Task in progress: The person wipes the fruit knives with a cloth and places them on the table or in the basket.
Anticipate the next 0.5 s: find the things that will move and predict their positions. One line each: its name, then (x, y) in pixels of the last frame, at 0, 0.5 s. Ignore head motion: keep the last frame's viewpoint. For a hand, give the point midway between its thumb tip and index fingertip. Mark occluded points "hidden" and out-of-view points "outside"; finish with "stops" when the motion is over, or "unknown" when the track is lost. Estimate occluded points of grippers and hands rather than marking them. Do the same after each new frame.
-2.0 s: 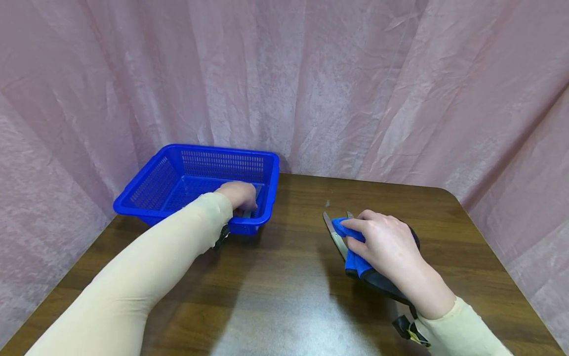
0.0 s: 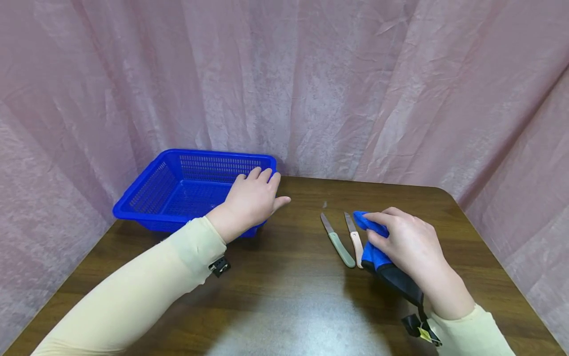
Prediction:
left hand: (281, 189) (301, 199)

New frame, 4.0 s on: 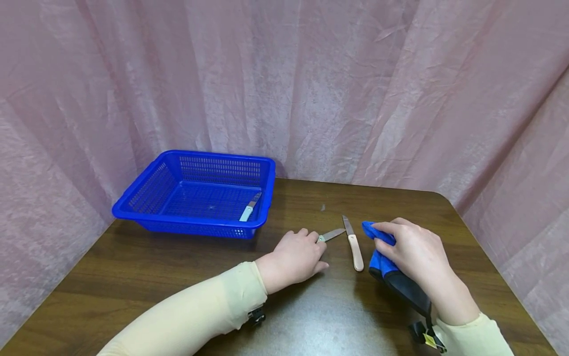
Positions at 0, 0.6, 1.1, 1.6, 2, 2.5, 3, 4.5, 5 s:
fruit knife with pale green handle: (322, 238) (322, 238) (322, 239) (320, 239) (319, 234) (310, 234) (300, 232) (295, 224) (295, 228)
blue cloth with black edge: (382, 259) (381, 260) (382, 261) (381, 260) (377, 258) (367, 256) (359, 254) (330, 259) (328, 262)
left hand: (320, 258) (312, 248) (310, 246) (306, 243) (304, 239) (296, 238) (286, 238) (280, 231) (282, 233)
right hand: (371, 231) (370, 232) (370, 233) (369, 231) (365, 228) (355, 225) (344, 224) (314, 225) (312, 228)

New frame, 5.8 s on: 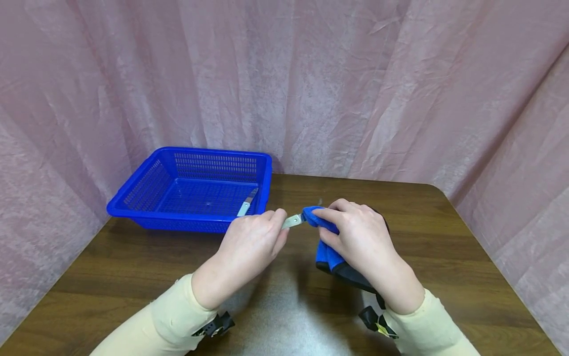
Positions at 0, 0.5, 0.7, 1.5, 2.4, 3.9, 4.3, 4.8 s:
blue cloth with black edge: (330, 252) (334, 249) (337, 248) (345, 243) (340, 243) (330, 254) (334, 252) (340, 247)
right hand: (315, 219) (320, 216) (322, 214) (331, 209) (328, 209) (314, 221) (318, 218) (325, 213)

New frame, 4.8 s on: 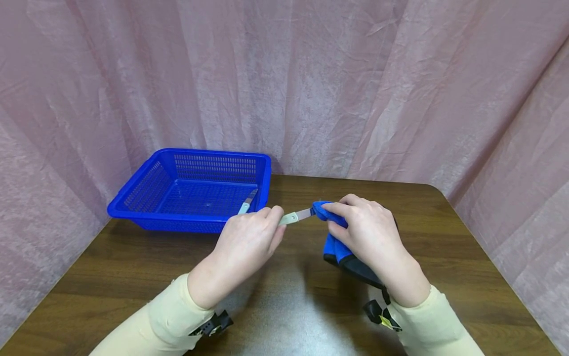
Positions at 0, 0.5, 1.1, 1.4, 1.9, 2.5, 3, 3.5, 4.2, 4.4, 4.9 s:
right hand: (324, 213) (329, 210) (332, 209) (334, 208) (335, 207) (334, 207) (334, 206) (334, 207) (333, 207) (332, 207) (326, 212)

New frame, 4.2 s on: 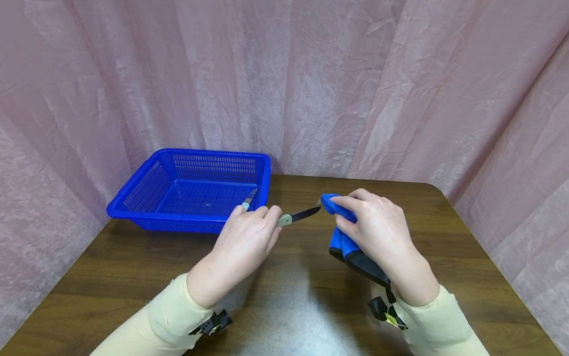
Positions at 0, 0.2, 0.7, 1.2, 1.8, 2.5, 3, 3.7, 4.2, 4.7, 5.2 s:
blue cloth with black edge: (344, 241) (343, 242) (340, 247) (333, 252) (329, 257) (330, 257) (332, 255) (337, 249) (340, 246) (343, 244) (348, 242)
right hand: (332, 206) (331, 207) (325, 211) (318, 218) (312, 221) (313, 222) (315, 220) (322, 215) (326, 213) (330, 211) (336, 209)

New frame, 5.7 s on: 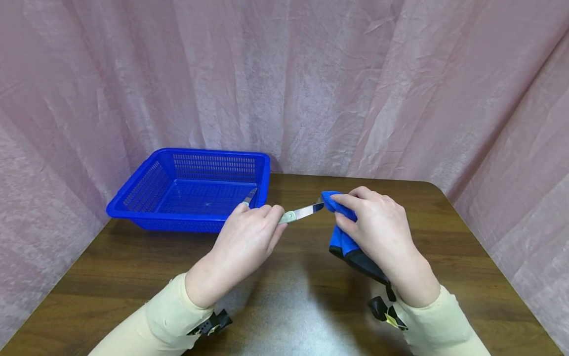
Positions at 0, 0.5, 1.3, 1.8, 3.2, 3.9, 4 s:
blue cloth with black edge: (345, 238) (333, 246) (329, 255) (329, 255) (335, 247) (340, 244) (341, 244)
right hand: (332, 205) (317, 213) (310, 221) (311, 221) (320, 214) (327, 210) (327, 210)

